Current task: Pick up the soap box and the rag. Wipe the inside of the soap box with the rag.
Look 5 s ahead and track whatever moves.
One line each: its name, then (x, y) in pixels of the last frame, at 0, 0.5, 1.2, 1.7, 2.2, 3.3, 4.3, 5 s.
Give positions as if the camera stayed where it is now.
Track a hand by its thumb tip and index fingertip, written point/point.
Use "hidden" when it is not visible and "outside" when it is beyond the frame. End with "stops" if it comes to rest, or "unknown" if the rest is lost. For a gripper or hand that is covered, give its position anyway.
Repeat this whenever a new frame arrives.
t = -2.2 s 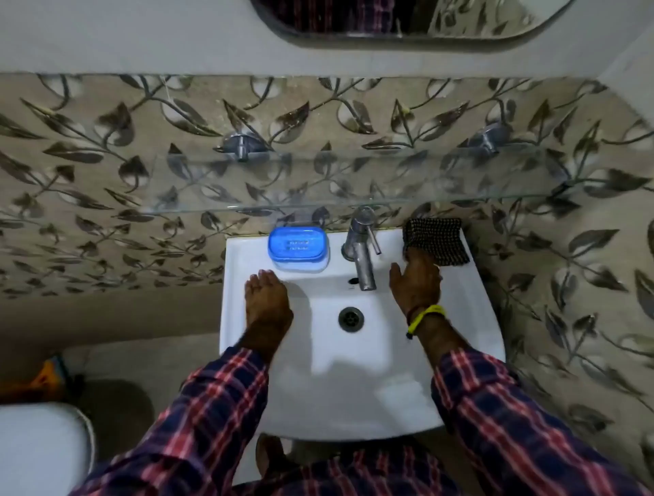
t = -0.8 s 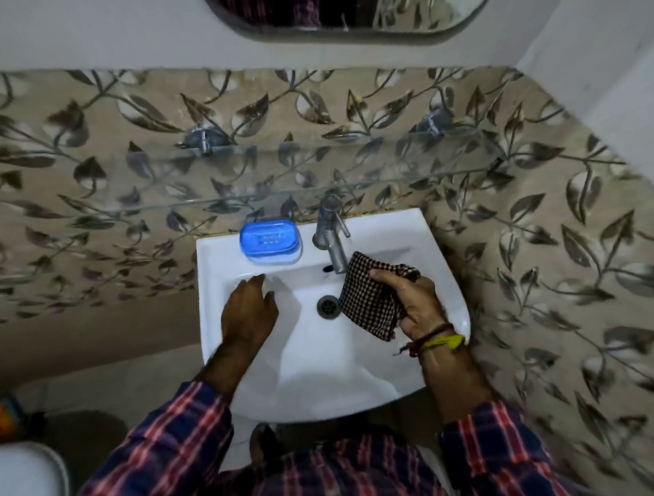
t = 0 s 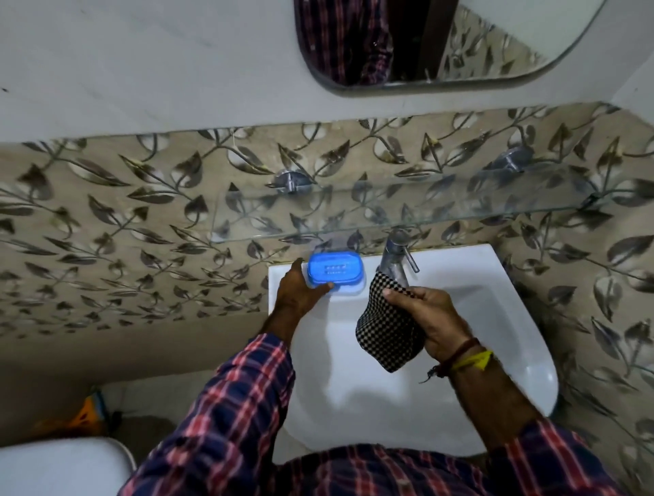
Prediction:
blue plastic soap box: (334, 268) (336, 267) (334, 283) (353, 299) (372, 312) (423, 319) (406, 326) (411, 317)
black and white checkered rag: (388, 323) (392, 305) (411, 309) (452, 329) (487, 338) (521, 337) (501, 358) (513, 392)
left hand: (333, 285)/(301, 265) (341, 289)/(319, 260) (343, 303)/(316, 264) (364, 319)/(339, 270) (392, 309)/(363, 281) (431, 283)/(422, 262) (411, 289)/(420, 269) (406, 286)/(422, 264)
right hand: (384, 293)/(384, 296) (382, 283)/(384, 283) (417, 282)/(408, 283) (445, 297)/(425, 292) (452, 297)/(447, 295) (463, 271)/(461, 269) (434, 289)/(435, 288) (433, 324)/(426, 321)

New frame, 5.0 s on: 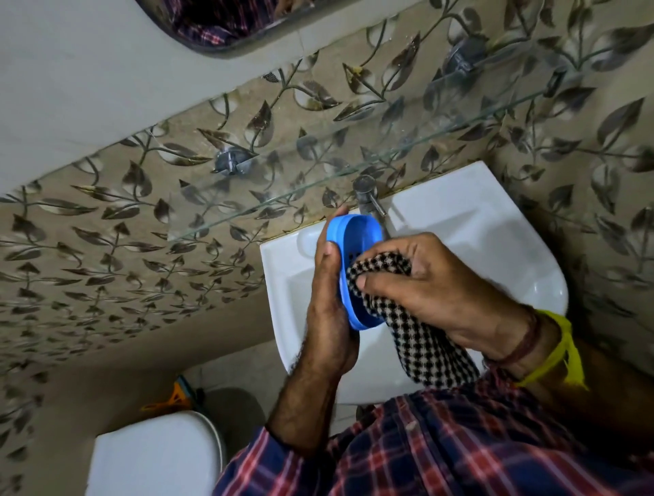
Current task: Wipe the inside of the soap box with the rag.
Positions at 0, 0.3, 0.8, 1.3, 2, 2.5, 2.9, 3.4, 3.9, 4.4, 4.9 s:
blue plastic soap box: (354, 268) (356, 274) (348, 268) (348, 278) (348, 277) (345, 272) (366, 258) (348, 274) (358, 292) (347, 280) (345, 275)
black and white checkered rag: (412, 327) (414, 321) (413, 346) (410, 349) (392, 323) (379, 316) (426, 299) (401, 310) (408, 309) (411, 334) (412, 349)
left hand: (332, 241)/(352, 213) (335, 247)/(352, 220) (323, 241)/(341, 217) (323, 248)/(349, 232) (320, 244)/(361, 252) (317, 234)/(355, 246) (389, 290)/(346, 221) (343, 257)/(346, 225) (337, 252)/(359, 224) (307, 248)/(347, 218) (304, 243)/(346, 215)
right hand: (358, 273)/(348, 272) (360, 273)/(350, 271) (354, 303)/(342, 301) (359, 325)/(343, 314) (359, 323)/(341, 312) (355, 327)/(354, 306) (377, 260)/(374, 266) (364, 272)/(352, 265) (357, 270)/(347, 256) (352, 297)/(349, 298) (347, 316)/(342, 311)

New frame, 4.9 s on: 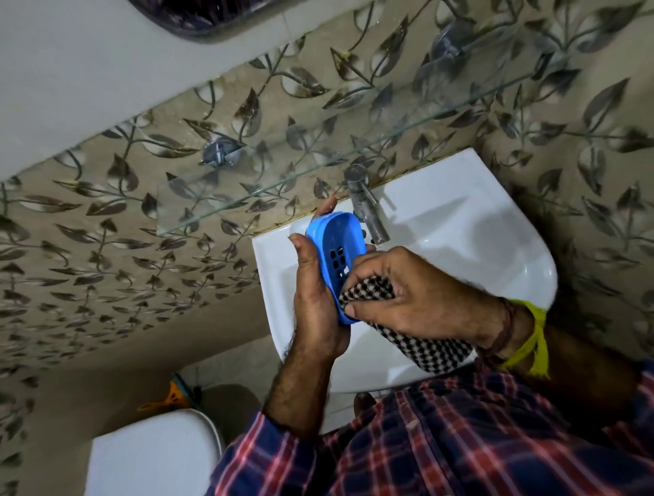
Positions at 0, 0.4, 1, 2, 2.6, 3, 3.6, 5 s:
blue plastic soap box: (338, 263) (337, 262) (350, 275) (338, 272) (342, 279) (360, 275) (350, 296) (346, 281)
black and white checkered rag: (407, 332) (391, 318) (416, 304) (397, 316) (437, 284) (422, 266) (371, 294) (372, 317)
left hand: (296, 231)/(337, 203) (297, 223)/(339, 207) (397, 313)/(344, 213) (328, 270)/(345, 221) (285, 238)/(358, 226) (318, 236)/(378, 238) (313, 260)/(366, 251) (306, 251)/(362, 241)
right hand: (342, 303)/(336, 298) (344, 319)/(340, 306) (364, 261)/(362, 266) (347, 279)/(339, 267) (388, 236)/(380, 221) (401, 231)/(382, 226) (339, 266)/(342, 247) (361, 320)/(337, 309)

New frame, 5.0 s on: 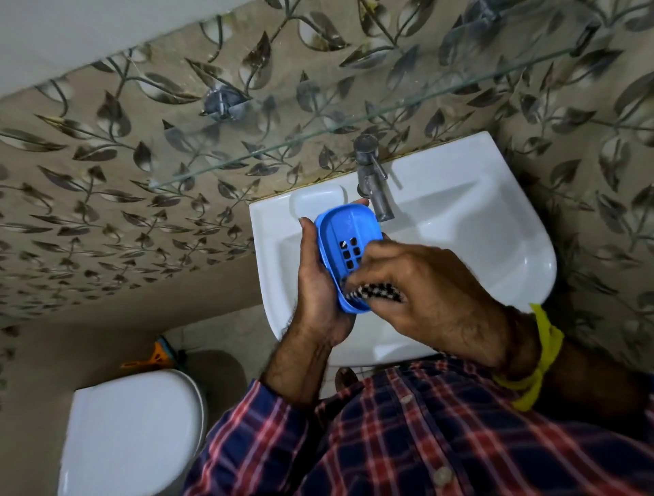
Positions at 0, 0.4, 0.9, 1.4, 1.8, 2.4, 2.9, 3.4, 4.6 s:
blue plastic soap box: (349, 255) (347, 249) (346, 250) (346, 241) (347, 243) (358, 250) (360, 256) (346, 259) (337, 255)
black and white checkered rag: (375, 292) (378, 291) (373, 280) (373, 262) (375, 268) (378, 239) (372, 225) (357, 244) (373, 256)
left hand: (311, 219)/(370, 215) (299, 210)/(374, 220) (300, 209)/(370, 218) (300, 199)/(370, 210) (306, 199)/(375, 208) (318, 205)/(385, 209) (319, 212)/(380, 209) (311, 216)/(370, 214) (300, 216)/(357, 213)
right hand: (363, 294)/(339, 281) (371, 297)/(347, 284) (378, 281)/(350, 271) (376, 268)/(351, 255) (366, 271)/(354, 256) (374, 244)/(370, 226) (364, 228)/(359, 215) (349, 246)/(337, 227) (363, 257)/(347, 242)

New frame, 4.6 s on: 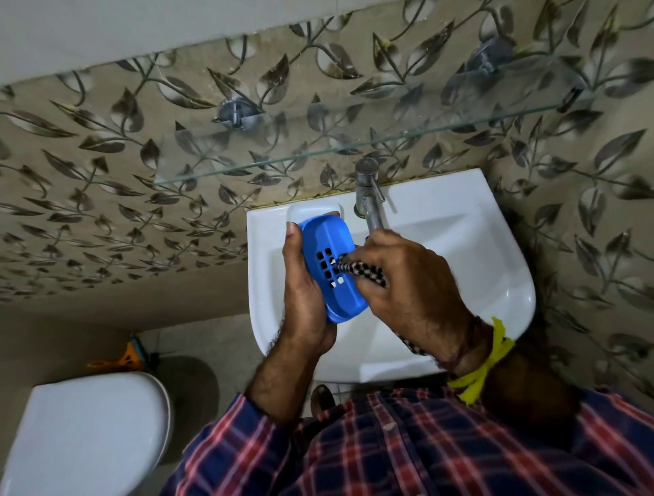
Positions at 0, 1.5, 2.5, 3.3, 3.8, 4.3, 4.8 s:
blue plastic soap box: (331, 267) (347, 262) (353, 277) (340, 291) (332, 280) (332, 277) (307, 251)
black and white checkered rag: (366, 272) (381, 296) (408, 295) (333, 247) (363, 284) (355, 264) (340, 280)
left hand: (300, 226)/(354, 230) (326, 219)/(371, 238) (344, 243)/(356, 234) (321, 243)/(340, 248) (307, 235)/(333, 242) (307, 230)/(331, 245) (281, 210)/(307, 227)
right hand: (356, 272)/(342, 256) (369, 296)/(360, 286) (379, 251)/(375, 235) (355, 250)/(324, 238) (341, 248)/(325, 236) (341, 253)/(325, 242) (349, 278)/(320, 271)

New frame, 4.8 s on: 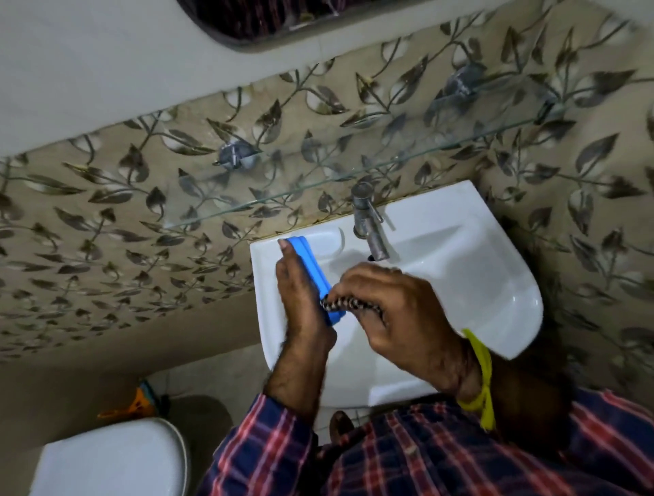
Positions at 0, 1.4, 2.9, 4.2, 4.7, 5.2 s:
blue plastic soap box: (315, 278) (321, 265) (337, 260) (342, 287) (346, 285) (345, 298)
black and white checkered rag: (350, 305) (350, 268) (374, 272) (390, 287) (386, 269) (392, 288)
left hand: (286, 242)/(312, 255) (300, 233)/(336, 246) (348, 250)/(361, 243) (351, 283)/(356, 271) (355, 280)/(357, 267) (355, 292)/(353, 272)
right hand: (359, 301)/(331, 297) (382, 263)/(349, 248) (393, 272)/(369, 255) (379, 284)/(363, 273) (376, 255)/(364, 247) (370, 250)/(364, 246)

